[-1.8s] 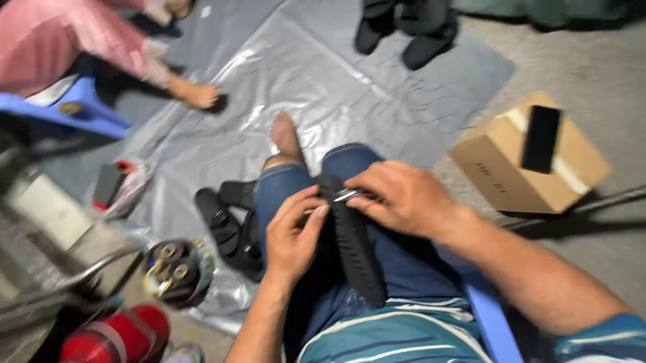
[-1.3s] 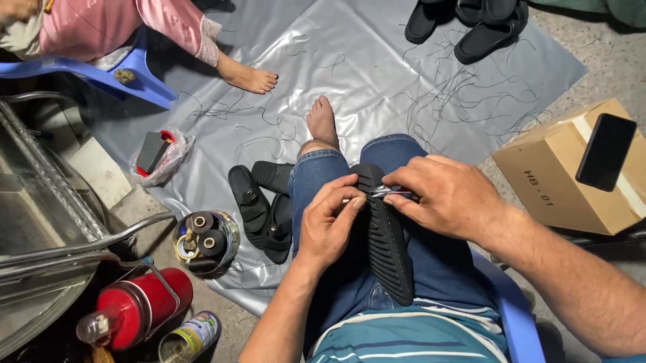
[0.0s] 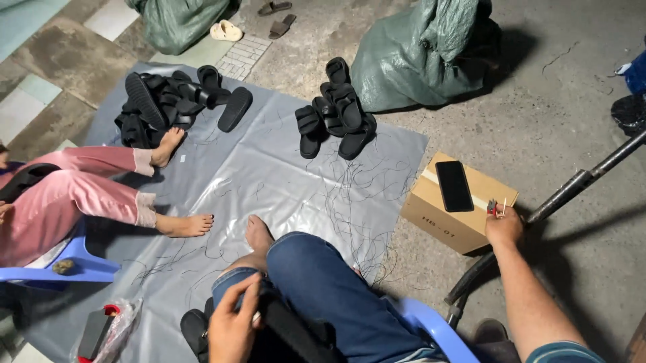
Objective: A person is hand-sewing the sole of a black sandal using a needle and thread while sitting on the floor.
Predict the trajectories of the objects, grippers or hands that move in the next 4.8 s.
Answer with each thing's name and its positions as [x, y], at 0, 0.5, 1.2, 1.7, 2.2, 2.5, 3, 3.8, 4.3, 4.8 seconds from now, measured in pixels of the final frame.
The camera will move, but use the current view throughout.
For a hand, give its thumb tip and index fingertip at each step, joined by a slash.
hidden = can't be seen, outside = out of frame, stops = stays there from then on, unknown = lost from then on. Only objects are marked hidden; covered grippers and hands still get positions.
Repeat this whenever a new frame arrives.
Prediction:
black sandal with ribbed sole: [293, 328] [292, 349] outside [280, 293] [272, 290] stops
sewing awl with dark handle: hidden hidden hidden [308, 305] [314, 302] [297, 291] [320, 284] [316, 283] [306, 303] [310, 326]
left hand: [255, 285]/[260, 278] [209, 193]/[215, 204] outside [311, 341]/[277, 325] [305, 333]/[259, 309] [311, 339]/[264, 309] [309, 334]/[271, 298] [306, 339]/[267, 302] [295, 349]/[276, 312] [299, 349]/[279, 312]
right hand: [492, 216]/[494, 209] [483, 219]/[491, 214] [301, 359]/[291, 333] [294, 313]/[293, 315] [299, 308]/[299, 293] [281, 316]/[284, 295] [306, 293]/[307, 285] [298, 290]/[307, 284] [317, 305]/[293, 298] [326, 322]/[304, 326]

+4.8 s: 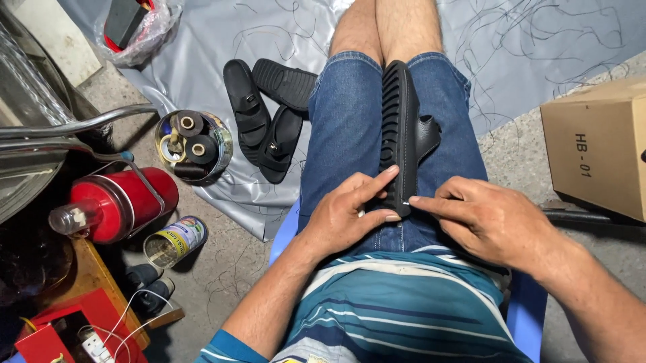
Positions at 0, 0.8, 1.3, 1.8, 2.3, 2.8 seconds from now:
left hand: [395, 220]/[395, 170] [396, 221]/[397, 173] [399, 217]/[399, 172] [403, 220]/[366, 143] [393, 242]/[352, 156] [364, 240]/[371, 240]
right hand: [444, 216]/[411, 201] [448, 219]/[411, 202] [438, 211]/[415, 200] [422, 210]/[423, 199] [380, 216]/[376, 211] [424, 175]/[425, 182]

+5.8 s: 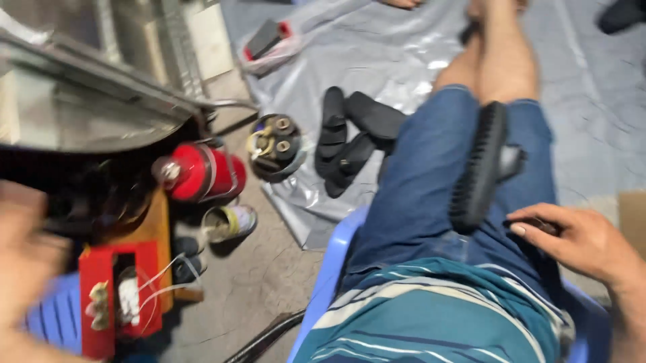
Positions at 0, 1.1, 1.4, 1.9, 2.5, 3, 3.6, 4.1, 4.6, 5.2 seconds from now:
sewing awl with dark handle: [535, 224] [547, 43] [557, 14] [536, 51] [546, 45] [548, 18] [512, 150] [523, 166] [507, 205] [496, 211]
black sewing thread: hidden [514, 76] [518, 62] [508, 79] [517, 79] [514, 60] hidden hidden hidden hidden
right hand: [520, 228]/[514, 223] [528, 53]/[532, 52] [536, 26]/[541, 28] [517, 59]/[517, 61] [522, 59]/[521, 62] [530, 32]/[526, 33] [489, 146]/[488, 132] [495, 173]/[494, 159] [503, 225]/[489, 201] [518, 226]/[486, 204]

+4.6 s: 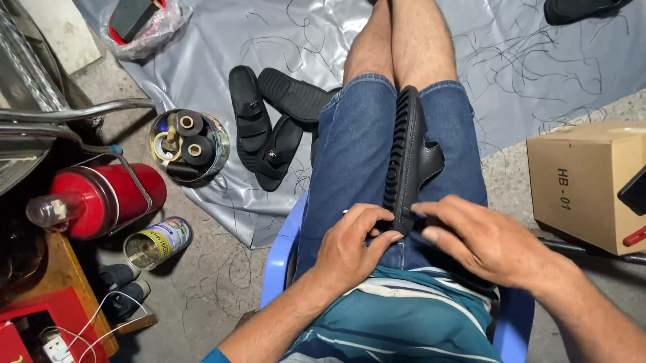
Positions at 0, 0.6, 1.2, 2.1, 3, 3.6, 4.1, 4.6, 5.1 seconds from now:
black sandal with ribbed sole: [408, 159] [408, 158] [409, 158] [410, 159] [413, 158] [419, 152] [414, 163] stops
sewing awl with dark handle: [428, 219] [420, 219] [425, 225] [423, 217] [431, 225] [448, 227] [468, 240] [444, 238] [437, 227]
left hand: [398, 235]/[390, 219] [398, 234]/[391, 217] [402, 234]/[396, 221] [367, 237]/[372, 228] [385, 226]/[422, 205] [413, 223]/[416, 219] [399, 237]/[405, 236] [396, 244]/[402, 241] [391, 246]/[400, 242]
right hand: [426, 243]/[411, 215] [441, 233]/[410, 213] [438, 244]/[413, 212] [434, 232]/[422, 211] [458, 249]/[432, 212] [439, 236]/[426, 210] [437, 248]/[434, 249] [434, 240]/[432, 217] [421, 227]/[418, 219]

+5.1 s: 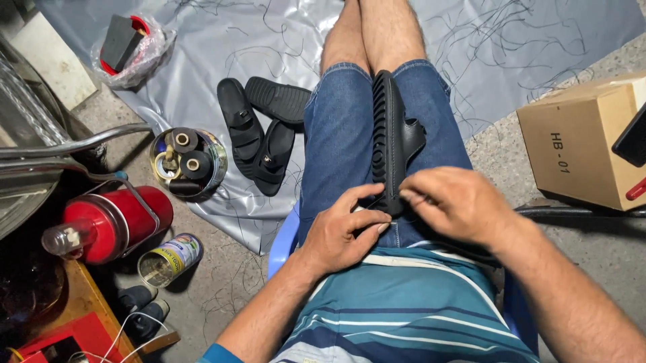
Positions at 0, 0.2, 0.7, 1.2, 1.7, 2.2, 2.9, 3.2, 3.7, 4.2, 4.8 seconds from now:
black sandal with ribbed sole: [392, 143] [392, 141] [396, 142] [394, 141] [392, 138] [397, 140] [392, 135] [392, 136] [391, 128] stops
sewing awl with dark handle: [422, 198] [425, 192] [442, 206] [432, 207] [424, 175] [433, 192] [412, 185] [411, 187] [413, 188] [409, 181] [408, 183]
left hand: [380, 222]/[387, 217] [377, 219]/[385, 213] [376, 215]/[385, 212] [369, 211]/[379, 189] [359, 274]/[371, 288] [373, 211]/[387, 187] [386, 205]/[387, 165] [387, 204]/[388, 165] [392, 199]/[391, 165] [394, 195]/[389, 158] [375, 184]/[384, 171]
right hand: [406, 200]/[403, 192] [410, 193]/[408, 190] [427, 205]/[421, 201] [412, 201]/[403, 200] [403, 171]/[395, 168] [410, 187]/[402, 183] [436, 192]/[403, 183] [435, 191]/[401, 181] [424, 202]/[403, 182] [410, 182]/[404, 175] [416, 194]/[402, 177]

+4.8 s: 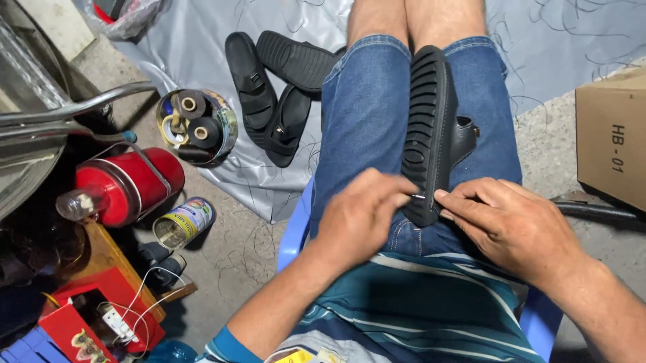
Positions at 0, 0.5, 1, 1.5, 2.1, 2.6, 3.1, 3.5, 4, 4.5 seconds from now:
sewing awl with dark handle: [442, 202] [498, 192] [492, 213] [491, 216] [461, 203] [477, 204] [451, 198] [446, 198] stops
left hand: [405, 204]/[418, 192] [406, 214]/[438, 184] [439, 210]/[441, 202] [416, 231]/[426, 224] [389, 226]/[397, 211] [404, 215]/[423, 185] [312, 168]/[308, 160] [419, 220]/[425, 170] [422, 214]/[427, 169] [395, 215]/[399, 202]
right hand: [451, 215]/[437, 195] [519, 220]/[478, 188] [474, 229]/[465, 179] [475, 229]/[471, 234] [452, 210]/[447, 199] [452, 200]/[443, 192] [479, 213]/[441, 179] [479, 208]/[437, 190] [467, 206]/[438, 191] [457, 207]/[441, 188]

